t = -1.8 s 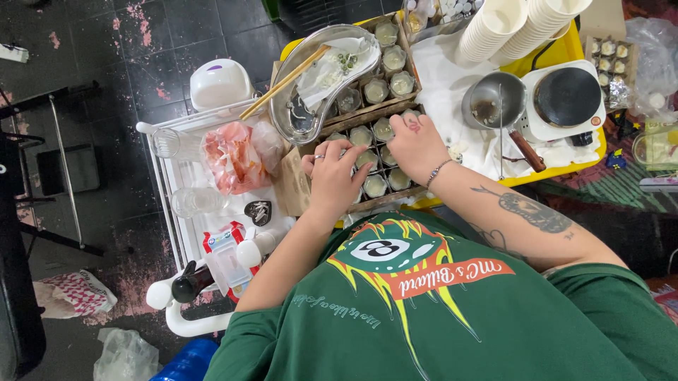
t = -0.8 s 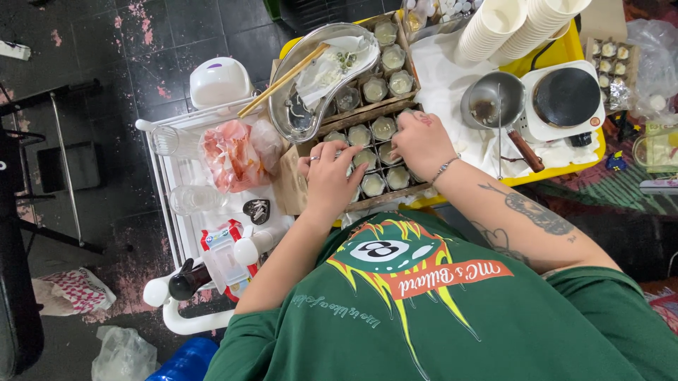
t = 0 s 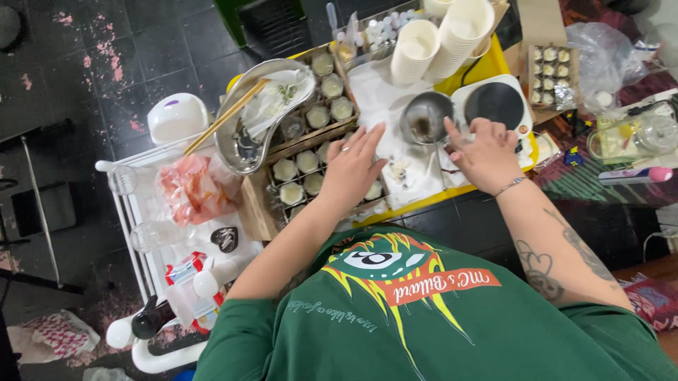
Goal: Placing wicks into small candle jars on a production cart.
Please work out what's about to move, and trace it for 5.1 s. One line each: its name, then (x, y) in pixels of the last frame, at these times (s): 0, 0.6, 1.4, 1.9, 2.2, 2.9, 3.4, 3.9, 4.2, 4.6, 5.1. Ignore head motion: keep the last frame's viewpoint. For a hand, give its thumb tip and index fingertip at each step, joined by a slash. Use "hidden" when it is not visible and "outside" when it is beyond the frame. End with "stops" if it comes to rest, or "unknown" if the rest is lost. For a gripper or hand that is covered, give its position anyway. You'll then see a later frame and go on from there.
left hand: (384, 163)/(380, 126) (417, 158)/(399, 113) (415, 159)/(399, 111) (418, 164)/(402, 111) (417, 163)/(401, 110) (414, 165)/(416, 98) (407, 165)/(398, 100) (351, 132)/(395, 131) (343, 169)/(367, 169) (341, 187)/(351, 177) (349, 192)/(354, 178)
right hand: (452, 156)/(444, 127) (445, 166)/(440, 135) (437, 137)/(467, 71) (444, 146)/(458, 76) (456, 136)/(470, 89) (427, 183)/(428, 172) (427, 177)/(429, 161) (424, 178)/(425, 168) (412, 197)/(412, 190) (410, 192)/(408, 185) (394, 185)/(403, 175)

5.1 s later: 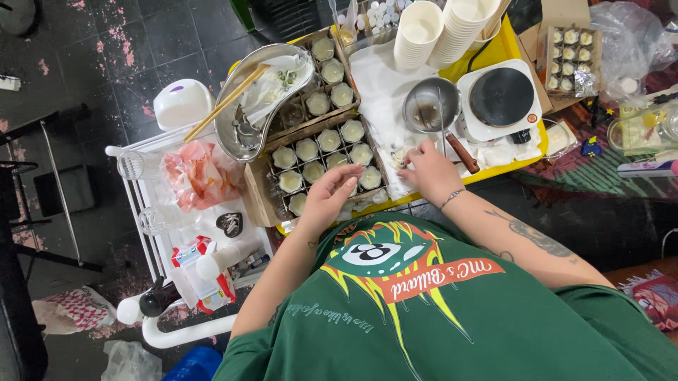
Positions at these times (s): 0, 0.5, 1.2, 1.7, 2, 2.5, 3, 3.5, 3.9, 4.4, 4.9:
short white wick with metal tab: hidden hidden (408, 159) (421, 142) (418, 147) (420, 148) (435, 150) (423, 151) (396, 164) (360, 180) (342, 189)
left hand: (353, 182)/(358, 168) (354, 184)/(360, 169) (364, 179)/(365, 165) (408, 155)/(404, 150) (407, 159)/(404, 154) (402, 158)/(397, 154) (404, 175)/(401, 169) (415, 165)/(415, 155) (392, 178)/(393, 171) (355, 188)/(356, 177) (296, 188)/(291, 174)
right hand: (400, 175)/(409, 166) (401, 169)/(411, 166) (405, 168)/(417, 165) (417, 159)/(429, 151) (417, 168)/(427, 144) (424, 155)/(427, 153) (442, 151)/(439, 147) (431, 154)/(425, 151) (404, 161)/(399, 156) (372, 184)/(372, 177) (348, 191)/(350, 186)

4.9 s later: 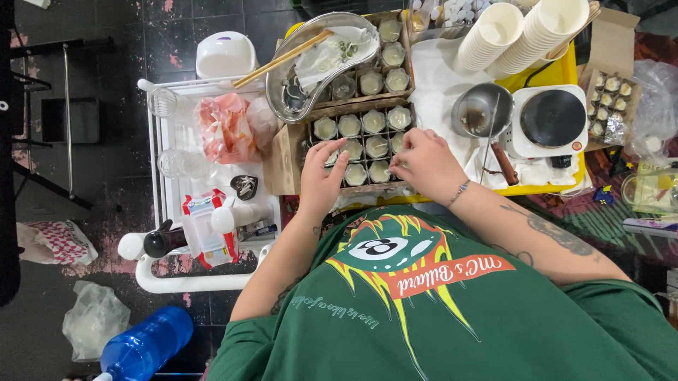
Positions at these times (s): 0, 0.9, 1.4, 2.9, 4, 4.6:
short white wick with metal tab: (389, 169) hidden hidden hidden hidden (404, 168)
right hand: (394, 173)/(397, 169) (384, 178)/(384, 173) (384, 175)/(385, 172) (385, 174)/(379, 169) (386, 175)/(382, 171) (426, 153)/(430, 147)

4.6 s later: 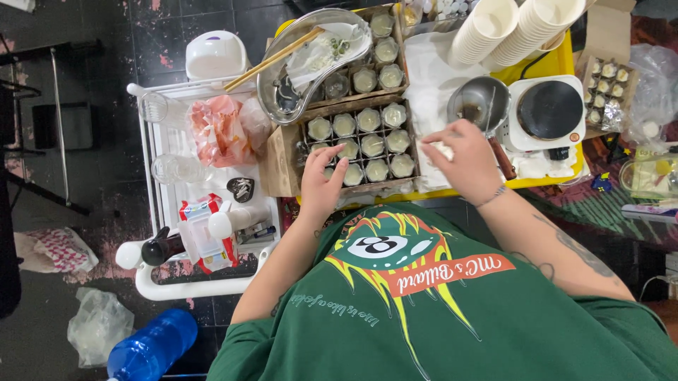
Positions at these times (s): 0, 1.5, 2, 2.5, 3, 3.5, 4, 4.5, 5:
small clump of white wicks: (445, 151) (445, 151) (446, 152) (447, 154) (453, 147) (451, 148) (456, 143) (468, 140) (494, 107)
left hand: (345, 161)/(343, 147) (392, 157)/(390, 142) (431, 168)/(427, 159) (433, 162)/(429, 156) (442, 152)/(437, 151) (446, 145)/(443, 135) (447, 158)/(440, 152) (454, 149)/(448, 142) (474, 112)/(473, 113)
right hand: (424, 150)/(427, 143) (433, 169)/(443, 157) (437, 170)/(447, 159) (442, 167)/(446, 157) (447, 162)/(453, 156) (444, 159)/(450, 153) (451, 157)/(451, 148) (459, 151)/(464, 144) (485, 117)/(493, 113)

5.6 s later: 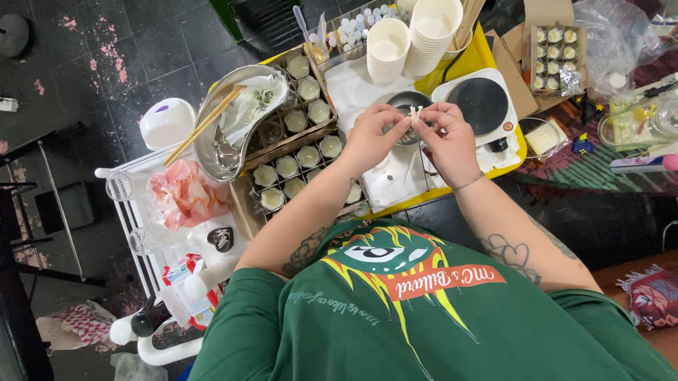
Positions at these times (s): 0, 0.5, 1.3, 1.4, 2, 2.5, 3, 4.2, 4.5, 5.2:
small clump of white wicks: (413, 115) (417, 117) (430, 119) (426, 119) (404, 131) (396, 129) hidden (377, 159) stops
short white wick with metal tab: hidden hidden hidden hidden hidden (420, 121) (400, 153) (372, 194) (339, 198) hidden
left hand: (408, 124)/(406, 124) (406, 116)/(412, 126) (398, 134)/(390, 125) (401, 132)/(390, 123) (404, 147)/(401, 138) (396, 147)/(389, 137) (381, 191)/(384, 173) (368, 198)/(365, 196) (336, 203)/(330, 203) (281, 171)/(278, 173)
right hand: (415, 126)/(416, 120) (420, 124)/(423, 118) (430, 130)/(432, 124) (428, 130)/(430, 125) (406, 141)/(408, 132) (421, 135)/(424, 123) (400, 176)/(406, 154) (377, 191)/(385, 173) (360, 211)/(358, 172) (368, 198)/(368, 181)

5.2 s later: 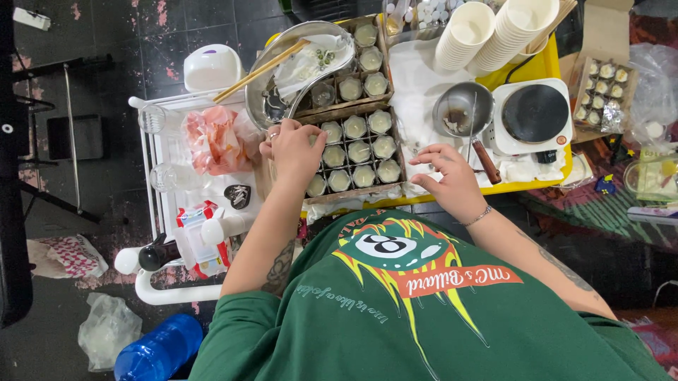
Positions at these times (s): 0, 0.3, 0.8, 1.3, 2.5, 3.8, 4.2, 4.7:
short white wick with metal tab: hidden hidden hidden hidden (431, 164) (441, 159) (444, 155) (451, 159)
left hand: (324, 137)/(320, 138) (326, 138)/(322, 139) (318, 132)/(318, 134) (314, 134)/(316, 136) (340, 149)/(360, 145) (403, 167)/(408, 159) (442, 166)/(439, 157) (444, 169)/(441, 163)
right hand: (411, 180)/(413, 163) (414, 178)/(416, 163) (417, 175)/(416, 163) (427, 169)/(426, 160) (438, 176)/(442, 165) (443, 163)/(448, 160) (449, 161)/(449, 158) (455, 162)/(459, 157)

